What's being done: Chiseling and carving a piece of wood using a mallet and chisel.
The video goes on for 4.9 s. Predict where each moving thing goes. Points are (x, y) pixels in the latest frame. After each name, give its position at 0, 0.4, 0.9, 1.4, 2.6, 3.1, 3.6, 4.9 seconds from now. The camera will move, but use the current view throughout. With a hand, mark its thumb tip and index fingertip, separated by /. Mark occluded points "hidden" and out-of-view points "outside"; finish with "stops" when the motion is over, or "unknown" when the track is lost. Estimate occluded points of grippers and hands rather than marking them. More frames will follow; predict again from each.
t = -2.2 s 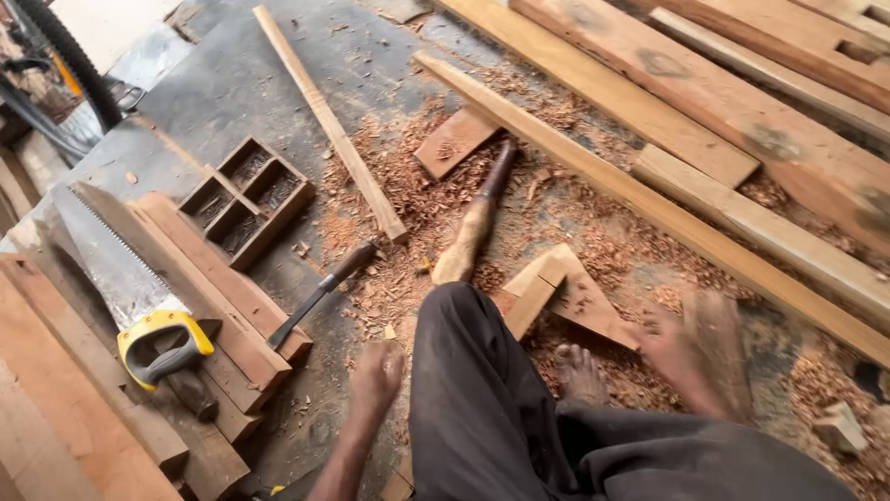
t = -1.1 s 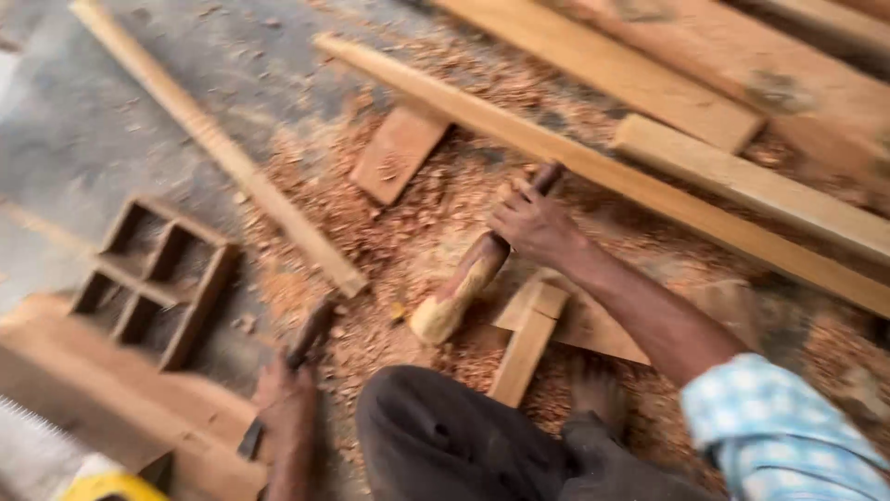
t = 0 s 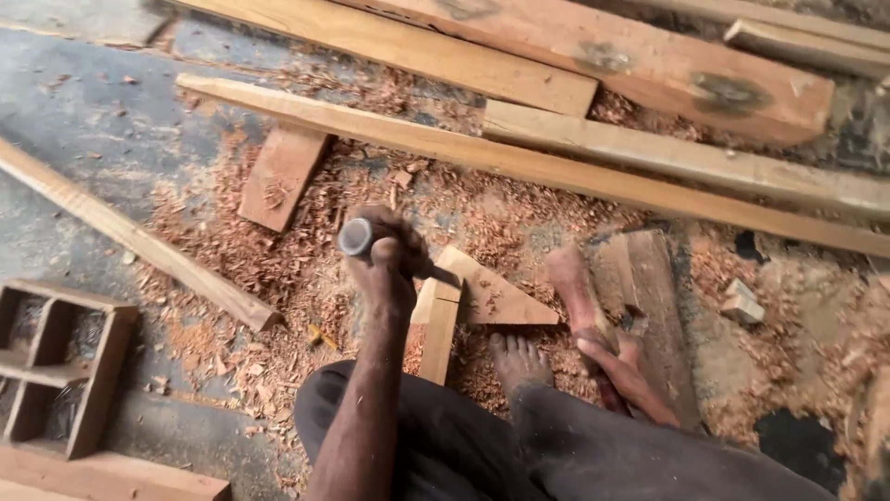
wooden club mallet: (590, 323) (615, 252) (471, 294) (520, 318) (465, 287) (489, 245) (579, 194) (498, 296)
wood-handled chisel: (389, 250) (409, 283) (407, 280) hidden hidden (401, 286) (418, 273) hidden
left hand: (392, 239)/(398, 225) (413, 285)/(417, 255) (434, 263)/(423, 254) (414, 254)/(387, 243) (442, 263)/(441, 246) (413, 259)/(394, 245) (444, 249)/(435, 242) (420, 259)/(416, 244)
right hand: (587, 346)/(591, 338) (590, 280)/(578, 282) (502, 317)/(489, 281) (496, 338)/(495, 281) (491, 347)/(474, 257) (508, 320)/(502, 217) (540, 295)/(634, 162) (510, 350)/(496, 260)

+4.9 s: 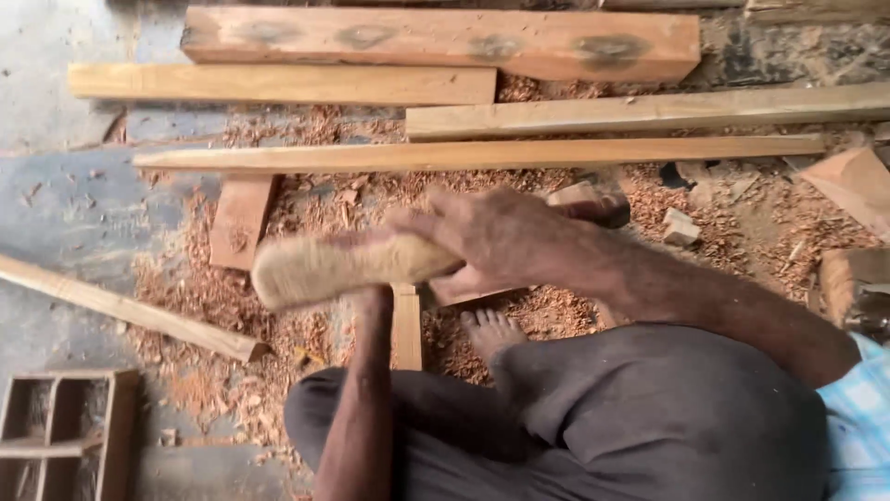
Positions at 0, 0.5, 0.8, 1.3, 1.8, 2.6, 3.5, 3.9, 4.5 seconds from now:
wooden club mallet: (417, 253) (408, 115) (454, 114) (293, 222) (278, 155) (404, 140) (563, 239) (508, 170) (388, 239)
wood-handled chisel: hidden (343, 268) (349, 271) (358, 270) (368, 266) (277, 296) (358, 267) (379, 272) hidden
left hand: (368, 254)/(364, 243) (354, 247)/(332, 246) (363, 250)/(356, 253) (373, 253)/(343, 246) (388, 246)/(379, 245) (292, 272)/(270, 266) (394, 250)/(372, 251) (419, 262)/(391, 258) (424, 273)/(409, 270)
right hand: (440, 299)/(402, 219) (427, 213)/(432, 100) (419, 170)/(441, 57) (359, 259)/(304, 170) (350, 240)/(303, 108) (438, 214)/(432, 131) (558, 266)/(572, 234) (517, 214)/(534, 149) (424, 283)/(399, 195)

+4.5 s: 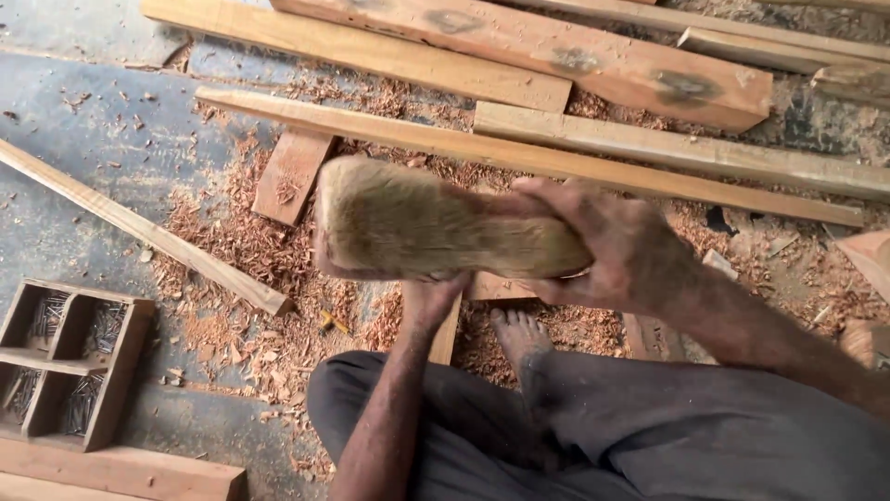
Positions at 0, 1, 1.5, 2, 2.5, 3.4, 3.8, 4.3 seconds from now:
wooden club mallet: (508, 234) (507, 268) (518, 232) (535, 233) (592, 269) (592, 269) (592, 269) (552, 260)
wood-handled chisel: hidden hidden (437, 258) (426, 260) (446, 260) (479, 264) (476, 248) (409, 241)
short wooden strip workpiece: (446, 331) (446, 331) (446, 331) (446, 331) (446, 331) (440, 296) (447, 321) (448, 326)
left hand: (465, 271)/(449, 264) (494, 269)/(480, 244) (471, 252)/(453, 235) (454, 251)/(440, 249) (442, 246)/(441, 241) (451, 316)/(421, 297) (455, 266)/(423, 257) (417, 226)/(413, 224)
right hand: (518, 283)/(520, 192) (532, 301)/(515, 225) (532, 288)/(535, 206) (538, 276)/(546, 204) (476, 310)/(481, 272) (496, 292)/(512, 284) (500, 274)/(502, 251) (542, 287)/(565, 235)

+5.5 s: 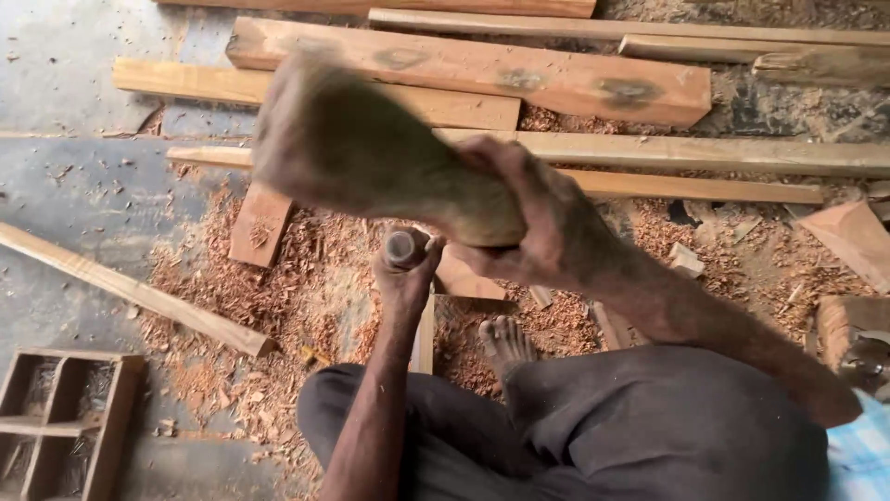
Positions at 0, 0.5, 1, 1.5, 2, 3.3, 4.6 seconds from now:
wooden club mallet: (452, 192) (468, 187) (465, 262) (461, 240) (470, 237) (531, 215) (574, 274)
wood-handled chisel: (407, 250) (406, 253) hidden hidden hidden (435, 262) (405, 257)
left hand: (440, 242)/(424, 231) (442, 239)/(423, 231) (416, 254)/(422, 251) (395, 246)/(400, 235) (424, 235)/(415, 233) (462, 263)/(454, 248) (372, 231)/(381, 235)
right hand: (453, 239)/(471, 158) (465, 243)/(481, 159) (463, 293)/(445, 236) (469, 285)/(453, 208) (481, 278)/(470, 205) (520, 267)/(542, 187) (458, 280)/(461, 256)

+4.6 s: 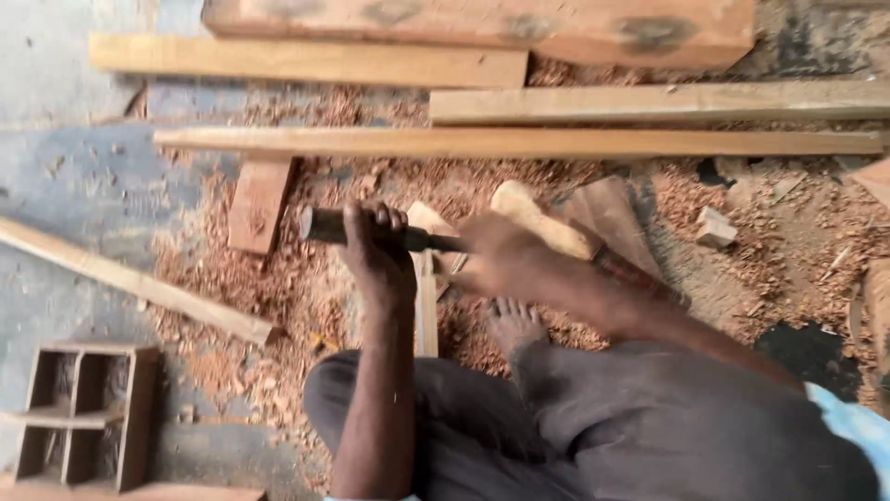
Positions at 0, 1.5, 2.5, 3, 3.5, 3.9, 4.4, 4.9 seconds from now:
wooden club mallet: (581, 245) (581, 245) (543, 241) (581, 205) (634, 154) (697, 94) (596, 178) outside
wood-handled chisel: (389, 234) (486, 226) (385, 251) (351, 268) (363, 265) (356, 267) (362, 256) (369, 239)
short wooden strip workpiece: (426, 306) (411, 314) (392, 336) stops
left hand: (350, 209)/(362, 212) (399, 273)/(396, 288) (388, 222)/(381, 231) (368, 250)/(361, 251) (366, 252)/(364, 248) (360, 251)/(360, 249) (381, 234)/(369, 235) (390, 225)/(381, 224)
right hand: (450, 255)/(453, 228) (509, 256)/(508, 247) (549, 270)/(572, 242) unknown

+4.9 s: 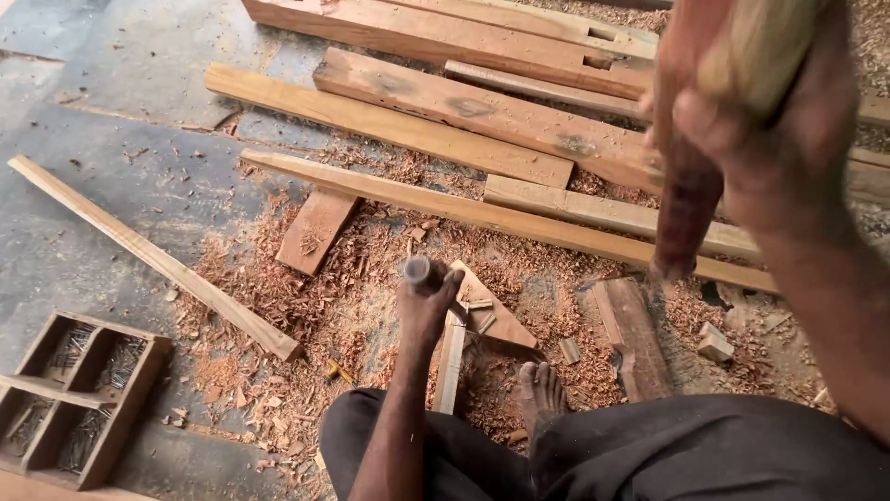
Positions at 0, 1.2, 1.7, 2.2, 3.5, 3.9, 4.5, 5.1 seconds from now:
wooden club mallet: (716, 97) (488, 271) (558, 310) (589, 363) hidden hidden (571, 338) (571, 338)
wood-handled chisel: (431, 283) (450, 301) (472, 292) (442, 298) (436, 293) (411, 283) (438, 313) (579, 318)
short wooden strip workpiece: (451, 362) (451, 362) (451, 362) (451, 362) (451, 362) (451, 362) (457, 372) (461, 378)
left hand: (455, 275)/(444, 273) (473, 289)/(470, 289) (501, 291)/(492, 285) (457, 279)/(447, 281) (443, 277)/(445, 279) (415, 267)/(424, 271) (457, 308)/(462, 315) (462, 326)/(456, 315)
right hand: (677, 112)/(714, 33) (489, 307)/(474, 245) (554, 327)/(561, 295) (584, 384)/(601, 363) unknown

